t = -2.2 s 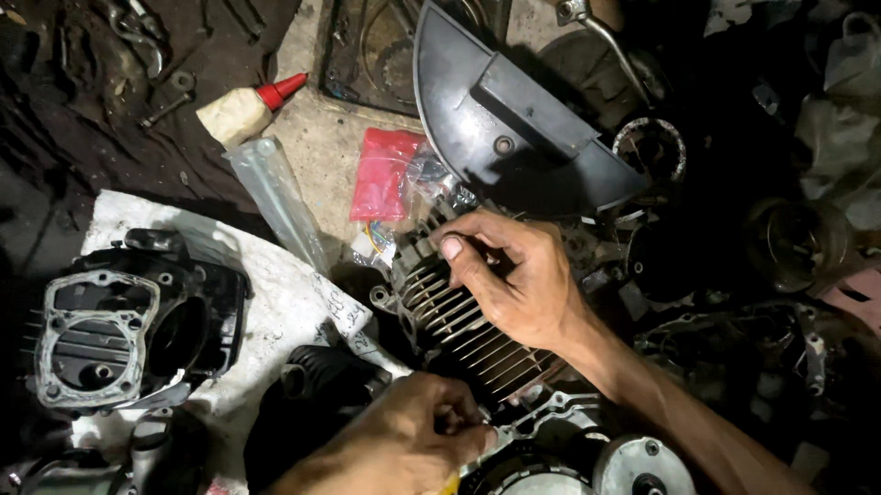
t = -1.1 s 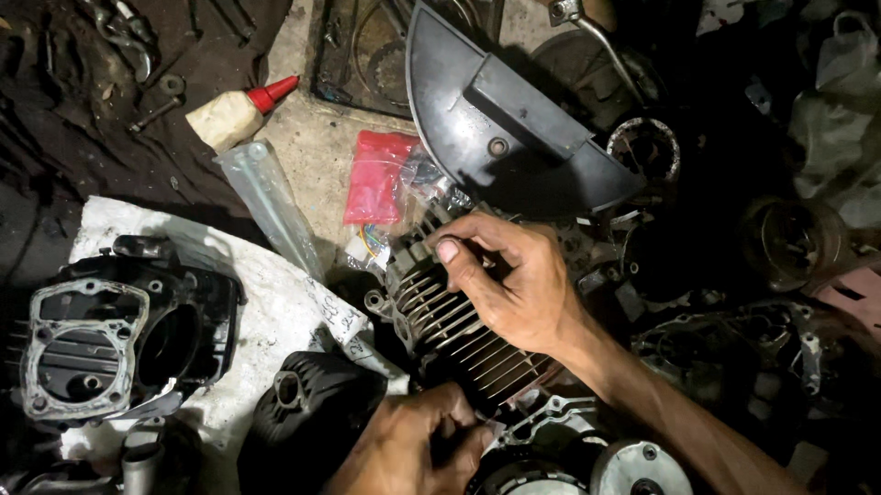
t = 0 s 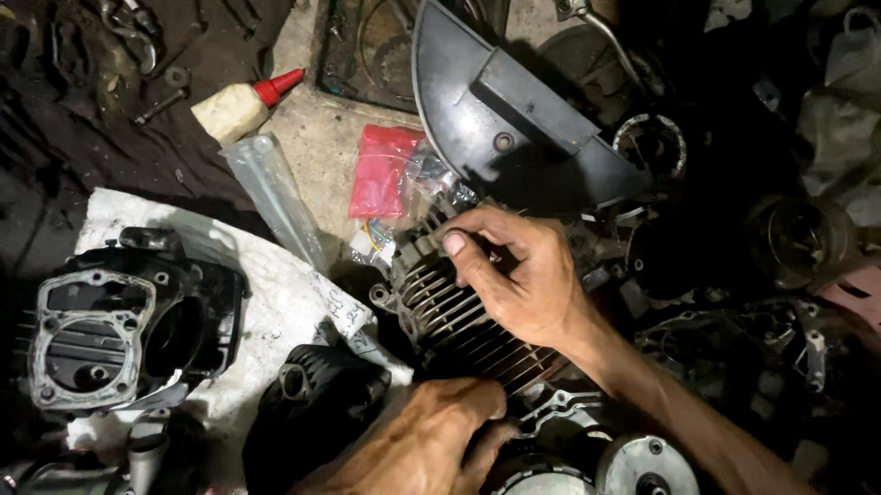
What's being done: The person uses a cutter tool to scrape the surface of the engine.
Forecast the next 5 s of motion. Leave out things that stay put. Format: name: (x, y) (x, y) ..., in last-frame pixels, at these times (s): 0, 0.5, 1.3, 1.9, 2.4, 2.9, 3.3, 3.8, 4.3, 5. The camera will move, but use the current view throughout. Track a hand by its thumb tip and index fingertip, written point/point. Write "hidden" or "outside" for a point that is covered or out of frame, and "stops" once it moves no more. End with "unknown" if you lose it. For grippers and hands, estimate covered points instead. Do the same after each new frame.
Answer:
left hand: (503, 431)/(486, 429) (500, 430)/(478, 431) (511, 428)/(494, 426) (506, 428)/(489, 426) (510, 433)/(490, 428) (510, 438)/(503, 431) (507, 432)/(497, 429) (519, 443)/(496, 439) (488, 450)/(497, 432) (495, 446)/(496, 436)

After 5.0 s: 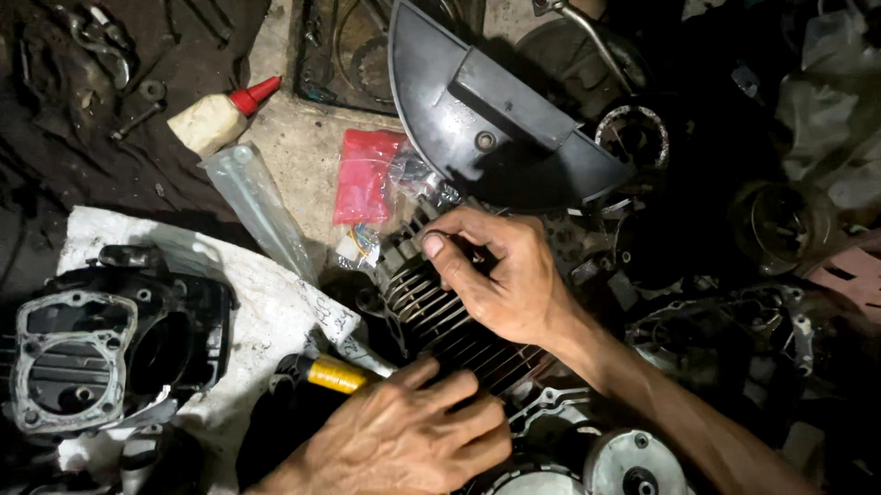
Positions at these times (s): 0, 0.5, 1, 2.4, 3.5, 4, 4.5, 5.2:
yellow utility cutter: (355, 381) (357, 382) (360, 382) (359, 403) (346, 408) (351, 398) (350, 394) (382, 379)
left hand: (483, 445)/(484, 435) (489, 451)/(488, 448) (480, 447)/(488, 436) (477, 458)/(490, 437) (462, 442)/(496, 437) (463, 437)/(486, 425) (459, 430)/(487, 414) (469, 461)/(496, 449)

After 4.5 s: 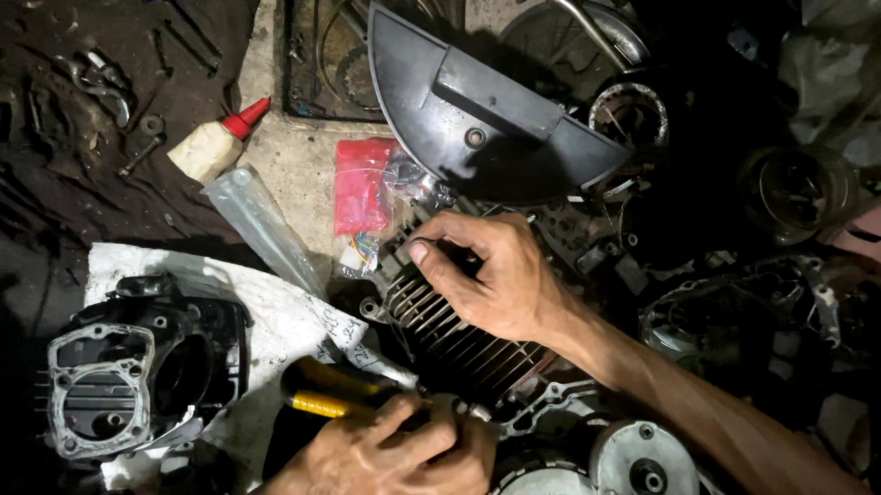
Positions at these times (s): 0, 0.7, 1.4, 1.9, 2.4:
yellow utility cutter: (341, 407) (378, 388) (360, 331) (366, 387) (392, 359)
left hand: (451, 434)/(479, 417) (469, 463)/(496, 449) (372, 320)/(362, 305) (367, 391)/(380, 360) (419, 431)/(468, 410)
right hand: (414, 249)/(410, 259) (412, 251)/(405, 256) (385, 305)/(400, 307) (407, 301)/(392, 291) (405, 268)/(388, 256)

